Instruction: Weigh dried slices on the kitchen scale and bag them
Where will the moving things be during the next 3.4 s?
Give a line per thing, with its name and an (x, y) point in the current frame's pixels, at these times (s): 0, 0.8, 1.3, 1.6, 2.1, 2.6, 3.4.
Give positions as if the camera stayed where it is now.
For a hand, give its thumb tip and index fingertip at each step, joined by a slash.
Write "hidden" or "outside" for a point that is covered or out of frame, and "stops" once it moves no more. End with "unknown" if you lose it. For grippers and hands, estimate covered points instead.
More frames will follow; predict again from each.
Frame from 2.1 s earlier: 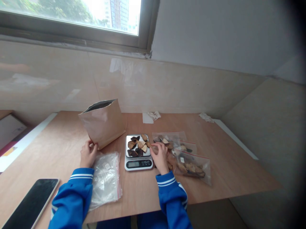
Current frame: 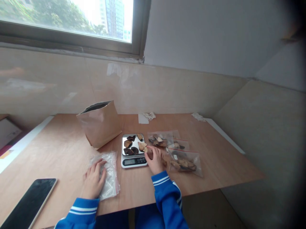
pale dried slices: (142, 147) (159, 149) hidden hidden hidden (158, 150) (158, 150)
brown dried slice: (155, 153) (155, 153) (154, 151) (152, 151) (139, 143) (139, 143) hidden
small dark dried slice: (153, 161) (153, 161) (153, 161) (153, 161) (153, 161) (153, 156) (134, 143)
right hand: (147, 153)/(147, 148) (165, 154)/(161, 151) (157, 154)/(155, 152) (155, 152)/(153, 152) (153, 150)/(149, 147) (154, 159)/(152, 154) (163, 163)/(162, 157)

